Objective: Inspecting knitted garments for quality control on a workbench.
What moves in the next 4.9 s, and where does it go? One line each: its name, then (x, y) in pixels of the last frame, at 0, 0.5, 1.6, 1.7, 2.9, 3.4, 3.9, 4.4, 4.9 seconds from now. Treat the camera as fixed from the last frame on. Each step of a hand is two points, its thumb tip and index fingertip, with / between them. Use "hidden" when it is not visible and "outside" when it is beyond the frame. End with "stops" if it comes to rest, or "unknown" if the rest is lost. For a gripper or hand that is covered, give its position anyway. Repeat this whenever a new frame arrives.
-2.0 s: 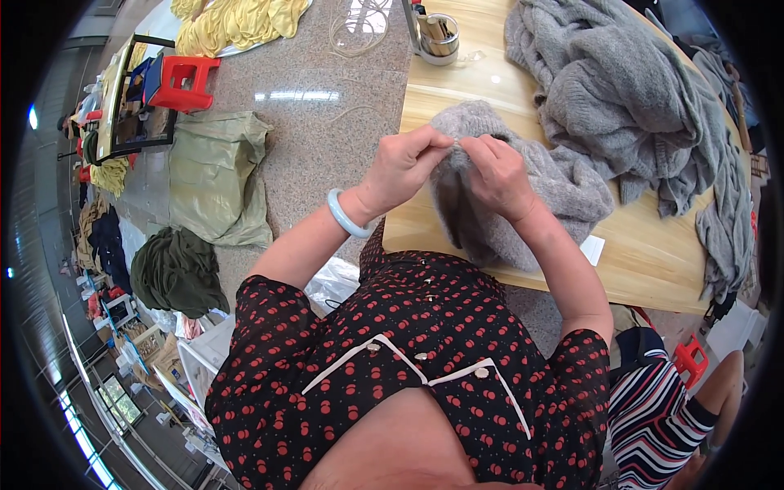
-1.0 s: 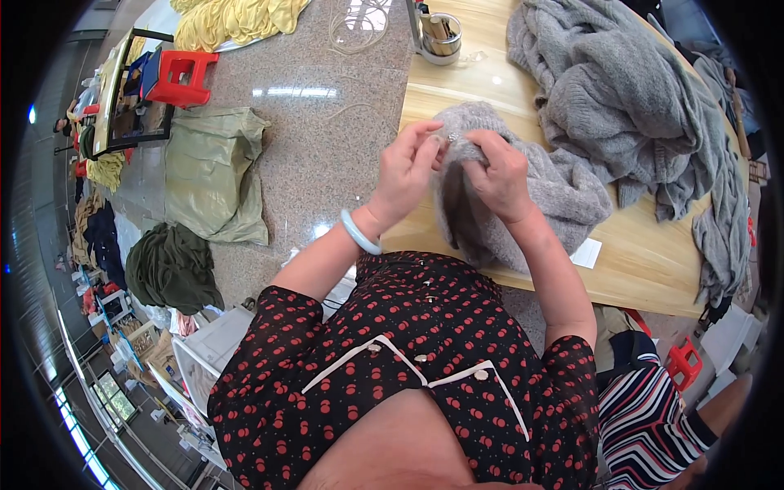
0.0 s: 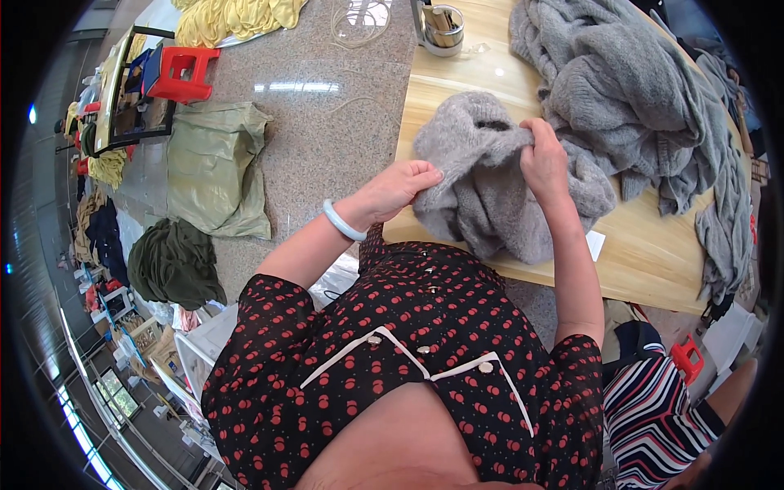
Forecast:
grey knitted sweater: (505, 184) (536, 193) (518, 180) (518, 180) (513, 176) (514, 174) (509, 174) stops
left hand: (443, 174)/(443, 184) (476, 156)/(482, 153) (458, 145)/(463, 146) (454, 147)/(461, 148) (471, 123)/(470, 127) (468, 138)/(467, 129) (450, 145)/(460, 133) (452, 140)/(460, 132) (458, 131)/(460, 123)
right hand: (534, 144)/(526, 125) (595, 247)/(588, 213) (492, 168)/(490, 146) (498, 171)/(497, 145) (504, 157)/(494, 139) (492, 148)/(488, 128) (485, 151)/(467, 123) (487, 145)/(477, 126) (480, 137)/(479, 119)

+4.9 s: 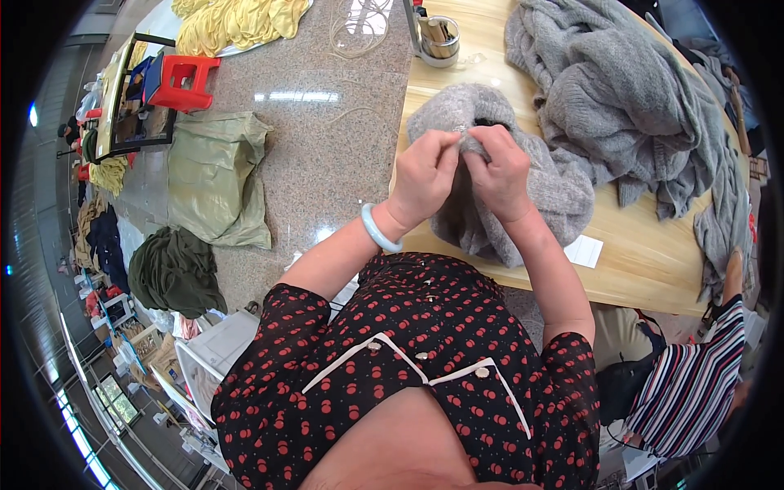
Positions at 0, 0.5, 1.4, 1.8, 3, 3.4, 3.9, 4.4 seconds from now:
grey knitted sweater: (502, 181) (493, 176) (488, 180) (477, 192) (293, 242) outside hidden hidden
grey knitted sweater: (614, 108) (614, 108) (614, 108) (614, 108) (614, 108) (614, 108) (620, 111) (552, 170)
left hand: (453, 144)/(454, 136) (462, 151)/(467, 150) (425, 168)/(399, 161) (437, 237)/(440, 191) (277, 222)/(274, 211) unknown
right hand: (475, 149)/(473, 131) (504, 144)/(497, 121) (494, 181)/(499, 166) (433, 238)/(418, 209) (500, 238)/(506, 233) (566, 172)/(570, 167) (574, 103)/(583, 106) (490, 227)/(493, 217)

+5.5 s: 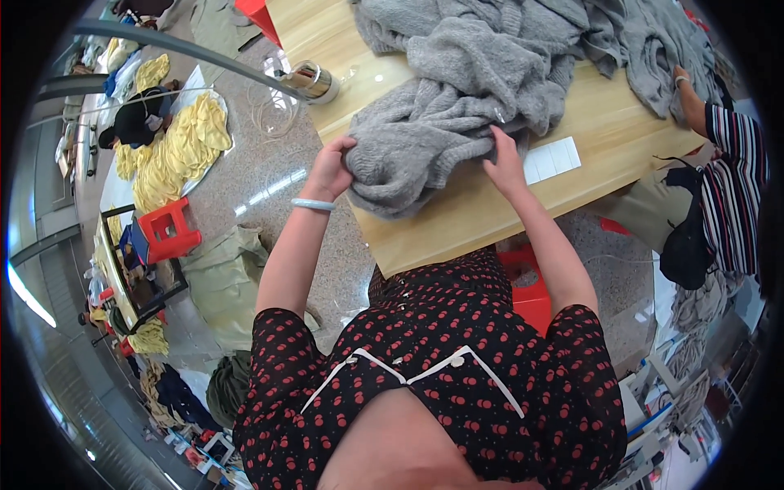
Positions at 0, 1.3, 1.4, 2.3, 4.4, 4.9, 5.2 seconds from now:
grey knitted sweater: (441, 132) (347, 88) (352, 77) (439, 163) (423, 181) (407, 177) (418, 169)
right hand: (492, 153)/(497, 131) (574, 65)/(568, 51) (599, 61)/(597, 47) (473, 177)/(472, 163) (404, 164)/(393, 137) (504, 105)/(498, 93) (552, 74)/(548, 63)

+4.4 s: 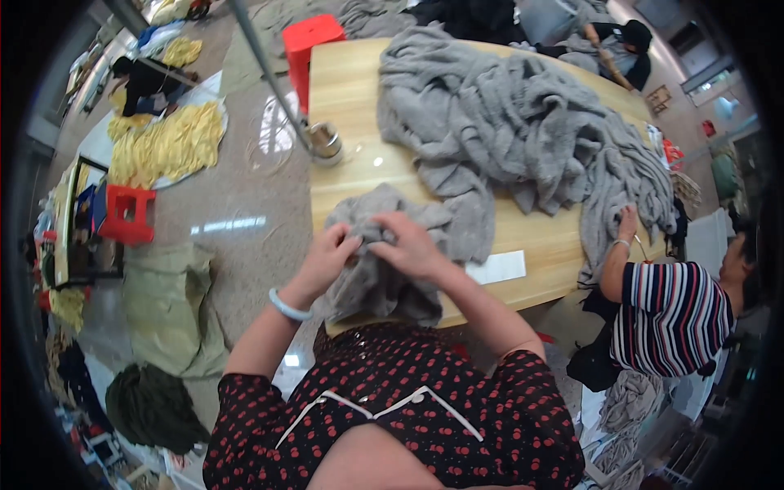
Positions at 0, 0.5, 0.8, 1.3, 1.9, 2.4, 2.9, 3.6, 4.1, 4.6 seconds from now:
grey knitted sweater: (390, 260) (376, 254) (389, 250) (376, 267) (381, 262) (382, 262) (382, 261) (375, 262) stops
left hand: (362, 235)/(364, 234) (301, 231)/(313, 213) (284, 223)/(295, 216) (369, 226)/(378, 221) (364, 246)/(366, 233) (351, 249)/(361, 237) (353, 242)/(361, 232) (360, 226)/(366, 211) (367, 224)/(373, 216) (365, 220)/(372, 221)
right hand: (382, 241)/(380, 218) (469, 215)/(467, 205) (514, 198)/(514, 189) (405, 234)/(392, 223) (386, 238)/(380, 229) (379, 239)/(365, 227) (378, 232)/(370, 225) (388, 226)/(378, 214) stops

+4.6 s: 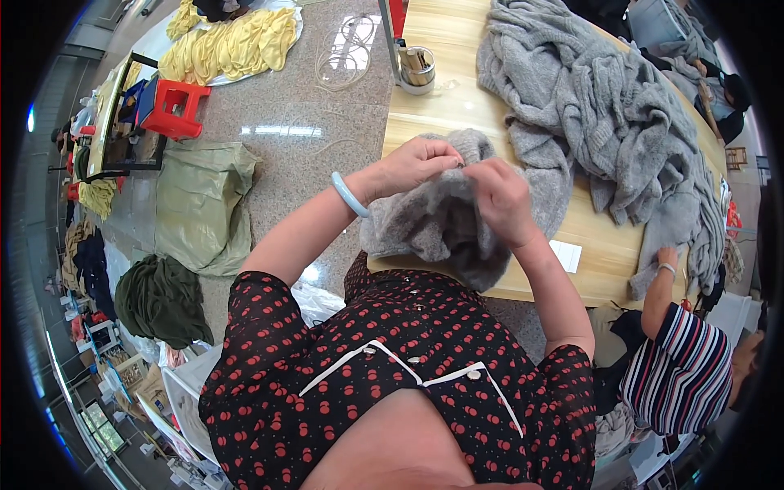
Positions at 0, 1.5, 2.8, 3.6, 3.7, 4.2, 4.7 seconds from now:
grey knitted sweater: (451, 211) (468, 207) (470, 199) (461, 205) (461, 205) (455, 203) (452, 203)
left hand: (455, 164)/(460, 167) (422, 185)/(424, 178) (451, 186)/(448, 184) (452, 158)/(457, 156) (453, 159)/(459, 157) (448, 176)/(444, 167) (436, 182)/(440, 176)
right hand: (483, 177)/(473, 168) (534, 189)/(529, 175) (462, 190)/(464, 179) (497, 191)/(491, 172) (493, 190)/(485, 172) (474, 186)/(464, 168) (463, 182)/(451, 159)

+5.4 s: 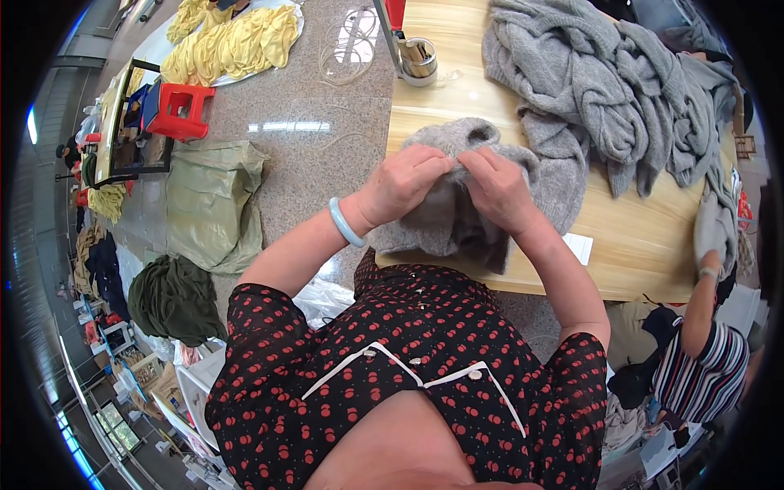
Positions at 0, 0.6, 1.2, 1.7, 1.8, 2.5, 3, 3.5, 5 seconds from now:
left hand: (436, 173)/(449, 164) (452, 164)/(456, 152) (445, 178)/(445, 161) (406, 178)/(407, 172) (402, 177)/(403, 170) (435, 201)/(441, 199) (435, 214)/(435, 214) (432, 208)/(430, 211) (440, 196)/(437, 199)
right hand: (472, 173)/(464, 162) (474, 168)/(474, 151) (494, 166)/(483, 145) (516, 184)/(508, 161) (516, 189)/(509, 166) (516, 188)/(512, 167) (519, 188)/(515, 166) (516, 193)/(511, 171) (462, 201)/(461, 193)

